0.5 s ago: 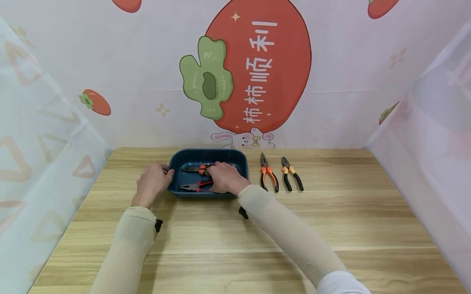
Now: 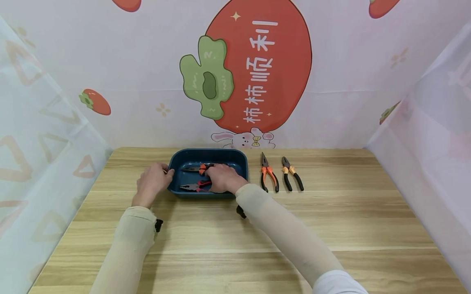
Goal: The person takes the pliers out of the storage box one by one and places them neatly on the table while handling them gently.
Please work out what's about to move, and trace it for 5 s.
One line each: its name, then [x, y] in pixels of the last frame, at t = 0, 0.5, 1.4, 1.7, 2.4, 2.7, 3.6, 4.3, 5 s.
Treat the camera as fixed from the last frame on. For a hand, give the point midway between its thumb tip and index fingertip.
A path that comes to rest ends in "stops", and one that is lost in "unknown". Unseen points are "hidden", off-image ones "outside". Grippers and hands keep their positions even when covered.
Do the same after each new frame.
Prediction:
red and black combination pliers: [200, 186] [200, 186] [203, 187] [203, 186] [205, 186] [206, 187] [208, 189] [208, 190] [209, 182]
right hand: [204, 186] [203, 188] [207, 187] [208, 187] [211, 186] [210, 186] [212, 188] [213, 188] [213, 183]

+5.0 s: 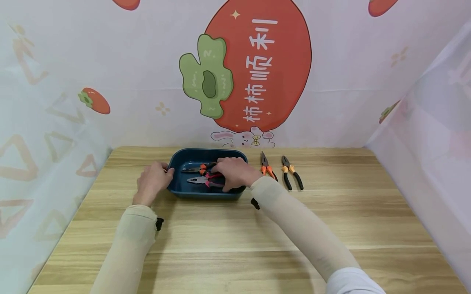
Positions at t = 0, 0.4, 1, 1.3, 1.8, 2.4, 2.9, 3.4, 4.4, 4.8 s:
red and black combination pliers: [208, 180] [210, 175] [215, 172] [223, 169] [236, 168] [252, 165] [268, 161] [284, 158] [307, 157] [312, 158]
right hand: [213, 182] [214, 178] [220, 176] [228, 174] [241, 173] [257, 171] [271, 168] [288, 165] [309, 164] [312, 166]

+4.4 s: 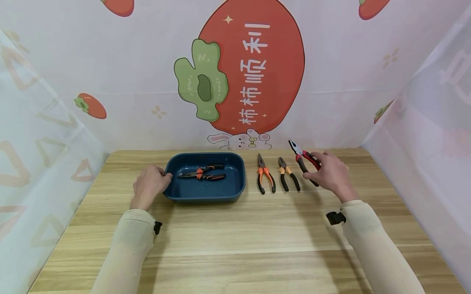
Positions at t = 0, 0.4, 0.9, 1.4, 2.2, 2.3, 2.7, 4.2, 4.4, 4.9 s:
red and black combination pliers: [303, 158] [308, 159] [308, 165] [307, 168] stops
right hand: [305, 165] [308, 167] [308, 173] [307, 175] [307, 180] [307, 180] [307, 181] [307, 178] [307, 172] [301, 170]

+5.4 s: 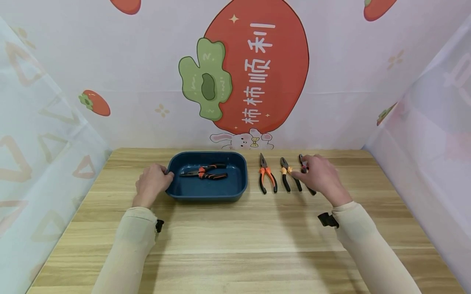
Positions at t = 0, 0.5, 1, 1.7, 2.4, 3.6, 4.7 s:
right hand: [294, 169] [282, 164] [267, 163] [248, 164] [231, 167] [218, 168] [206, 171]

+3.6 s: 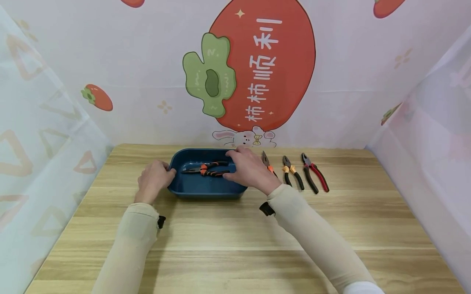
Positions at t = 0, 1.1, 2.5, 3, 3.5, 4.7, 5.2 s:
right hand: [221, 166] [209, 168] [203, 170] [203, 173] [204, 173] [207, 176] [207, 177]

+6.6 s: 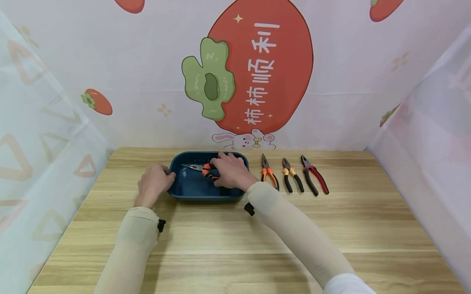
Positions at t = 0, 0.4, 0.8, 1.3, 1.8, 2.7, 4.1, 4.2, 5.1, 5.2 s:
black and orange needle-nose pliers: [208, 170] [208, 170] [211, 168] [214, 169] [219, 166] [233, 164] [263, 164] [265, 165] [291, 165] [294, 164]
right hand: [207, 174] [208, 174] [211, 173] [214, 173] [219, 170] [233, 169] [262, 170] [264, 171] [292, 171] [295, 170]

